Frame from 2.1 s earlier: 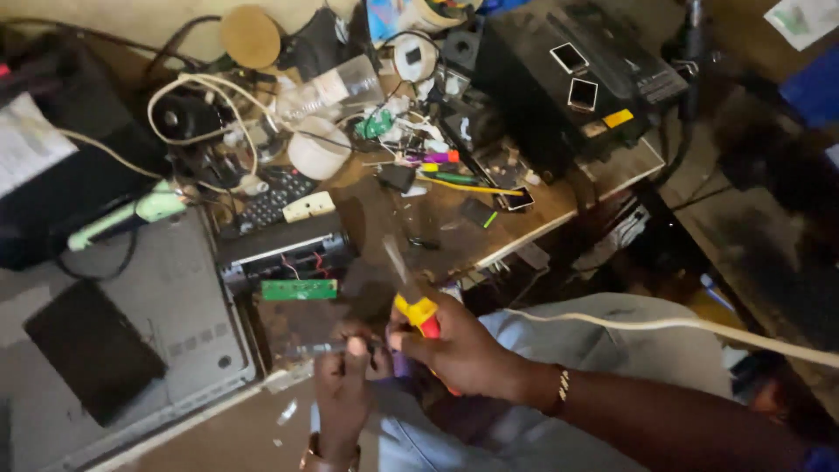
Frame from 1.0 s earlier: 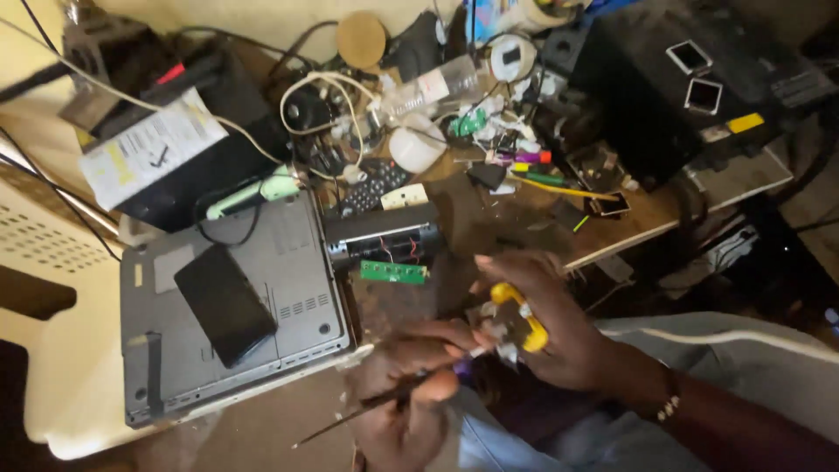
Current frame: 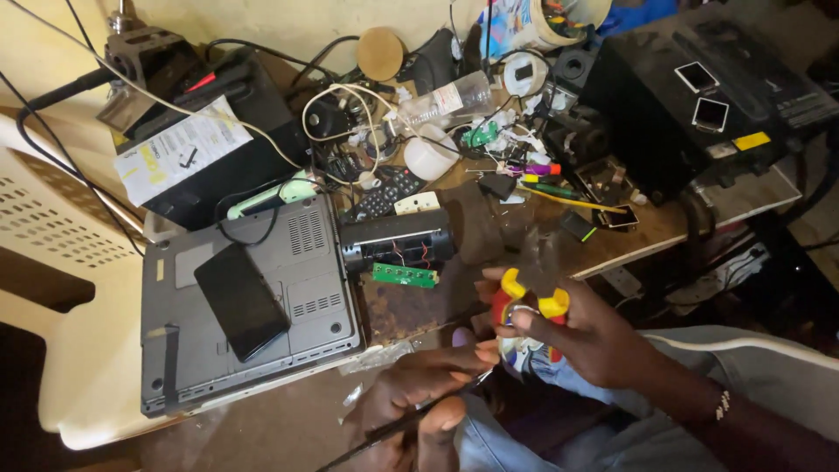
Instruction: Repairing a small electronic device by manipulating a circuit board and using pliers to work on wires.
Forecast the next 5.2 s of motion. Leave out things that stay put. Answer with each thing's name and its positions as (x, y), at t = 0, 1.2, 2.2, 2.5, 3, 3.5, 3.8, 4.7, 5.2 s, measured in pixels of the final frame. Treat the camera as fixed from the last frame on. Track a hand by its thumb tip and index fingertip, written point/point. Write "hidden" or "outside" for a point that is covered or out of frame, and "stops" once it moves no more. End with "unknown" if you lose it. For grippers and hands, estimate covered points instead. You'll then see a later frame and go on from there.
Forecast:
red and yellow pliers: (534, 299) (539, 349) (540, 341) (537, 351) (521, 313) (530, 290) (510, 323) (505, 358) (505, 360)
black tweezers: (399, 425) (442, 442) (418, 440) (412, 419) (390, 409) (365, 397) (377, 338) (377, 348) (377, 354)
left hand: (444, 393)/(463, 389) (495, 432)/(513, 412) (479, 431)/(451, 450) (479, 378)/(493, 393) unknown
right hand: (514, 315)/(486, 277) (521, 350)/(501, 316) (519, 366)/(488, 335) (518, 380)/(495, 382) (531, 358)/(505, 333) (522, 329)/(501, 297) (525, 373)/(500, 348) (515, 396)/(492, 399) (511, 395)/(480, 378)

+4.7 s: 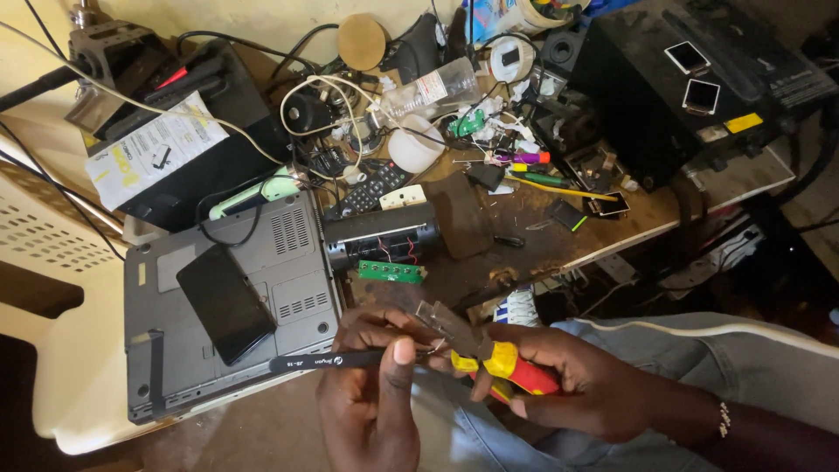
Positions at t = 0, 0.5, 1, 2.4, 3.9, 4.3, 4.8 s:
red and yellow pliers: (490, 362) (490, 364) (492, 369) (507, 378) (503, 368) stops
black tweezers: (354, 359) (354, 366) (356, 380) (368, 409) (409, 409) (453, 360) (458, 360)
left hand: (400, 340)/(429, 348) (403, 343)/(429, 361) (404, 348)/(419, 364) (421, 365)/(435, 392) (446, 363)/(441, 363) (471, 373)/(463, 368) (481, 370)/(478, 360)
right hand: (502, 401)/(478, 404) (497, 401)/(466, 383) (502, 408)/(467, 392) (483, 411)/(501, 404) (494, 407)/(464, 386) (496, 408)/(450, 362) (504, 402)/(459, 340)

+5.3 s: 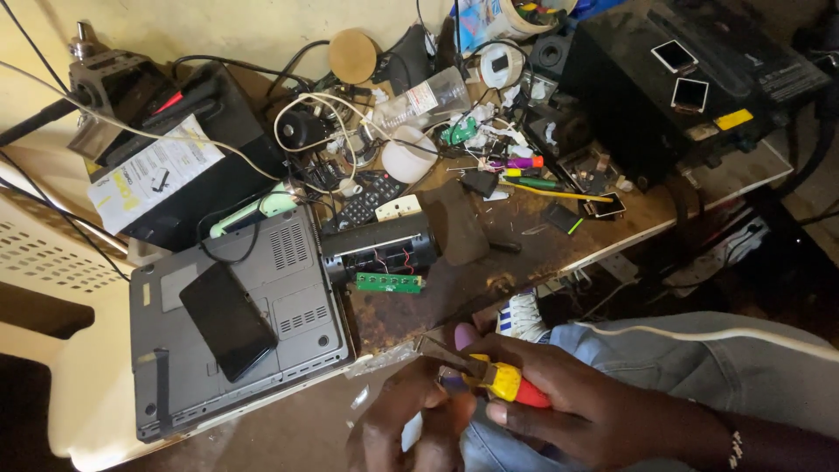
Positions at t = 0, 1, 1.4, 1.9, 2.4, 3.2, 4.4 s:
red and yellow pliers: (493, 378) (489, 336) (507, 354) (503, 383) (504, 398) (503, 399) (510, 412)
black tweezers: hidden hidden (354, 403) (355, 426) (357, 427) (383, 467) (446, 462)
left hand: (458, 396)/(453, 391) (452, 359)/(440, 335) (398, 370)/(419, 373) (408, 388)/(426, 394) (407, 389)/(437, 402) (430, 407)/(431, 403) outside/(472, 417)
right hand: (487, 412)/(448, 368) (479, 362)/(476, 342) (499, 393)/(452, 341) (502, 425)/(456, 349) (496, 441)/(435, 384) (482, 427)/(488, 419) (497, 456)/(465, 431)

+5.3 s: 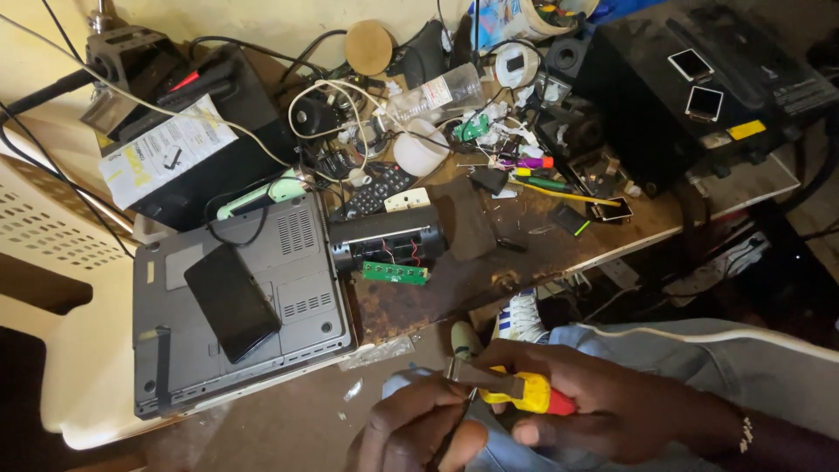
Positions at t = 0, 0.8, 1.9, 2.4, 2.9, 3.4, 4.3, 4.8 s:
red and yellow pliers: (520, 391) (518, 388) (542, 373) (596, 343) (569, 343) (485, 322) (475, 333) (472, 338)
black tweezers: (448, 437) (421, 440) (388, 414) (533, 383) hidden hidden (417, 329) (411, 330)
left hand: (484, 434)/(474, 403) (427, 416)/(450, 395) (446, 385)/(468, 374) (529, 396)/(524, 389) (499, 349)/(503, 318) (423, 311)/(432, 308) (430, 317)/(437, 316) (424, 315)/(430, 312)
right hand: (515, 430)/(463, 390) (502, 420)/(478, 400) (511, 409)/(518, 415) (559, 385)/(542, 388) (531, 354)/(527, 334) (475, 338)/(468, 347) (470, 353)/(456, 350) (468, 359)/(453, 353)

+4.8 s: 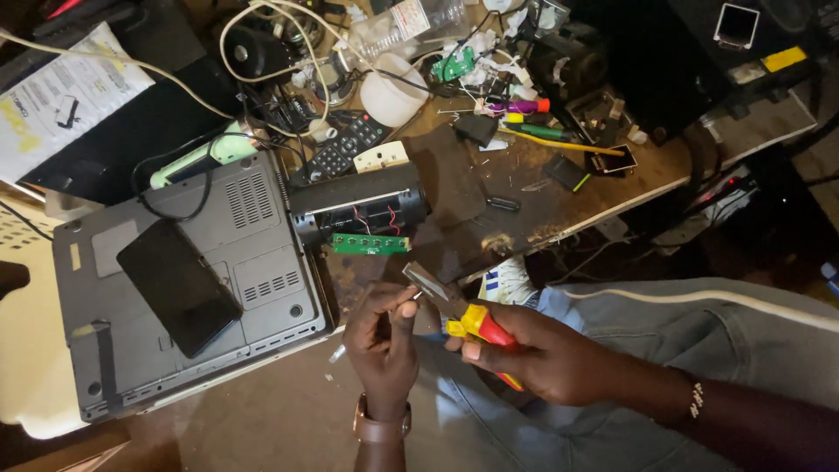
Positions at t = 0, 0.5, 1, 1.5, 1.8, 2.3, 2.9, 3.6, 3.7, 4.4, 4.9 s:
red and yellow pliers: (467, 323) (459, 321) (459, 320) (459, 319) (460, 317) (460, 317) (461, 316) (461, 318) (460, 314) (455, 305) (456, 307)
black tweezers: (396, 319) (394, 319) (394, 318) (393, 319) (393, 317) (393, 320) (401, 319) (403, 320) (399, 316) (418, 340) (419, 341)
left hand: (411, 301)/(417, 295) (410, 299)/(411, 294) (412, 299)/(410, 293) (410, 298)/(412, 296) (411, 297)/(412, 298) (411, 297)/(414, 301) (416, 298)/(416, 294) (414, 302)/(416, 297) (409, 298)/(417, 297) (408, 295)/(427, 314) (403, 298)/(421, 307)
right hand: (464, 349)/(445, 338) (462, 346)/(437, 337) (458, 343)/(444, 348) (457, 343)/(445, 346) (458, 341)/(439, 333) (460, 341)/(450, 340) (458, 342)/(448, 342) (454, 351)/(452, 345) (453, 342)/(445, 334) (458, 338)/(433, 318) (459, 337)/(433, 316)

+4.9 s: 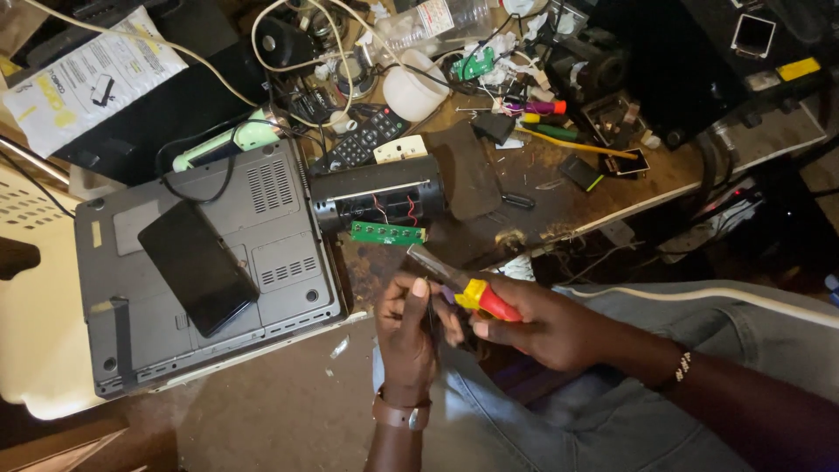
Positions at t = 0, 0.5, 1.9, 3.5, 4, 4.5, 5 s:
red and yellow pliers: (472, 295) (502, 305) (577, 432) hidden hidden hidden (585, 455)
black tweezers: (434, 328) hidden hidden hidden hidden (383, 401) (393, 450)
left hand: (420, 284)/(436, 295) (441, 335)/(447, 320) (438, 462)/(465, 455) (466, 444)/(455, 457) (463, 466)/(456, 466) outside/(471, 420) outside/(472, 465)
right hand: (476, 323)/(448, 304) (504, 338)/(478, 316) (618, 459)/(543, 432) unknown

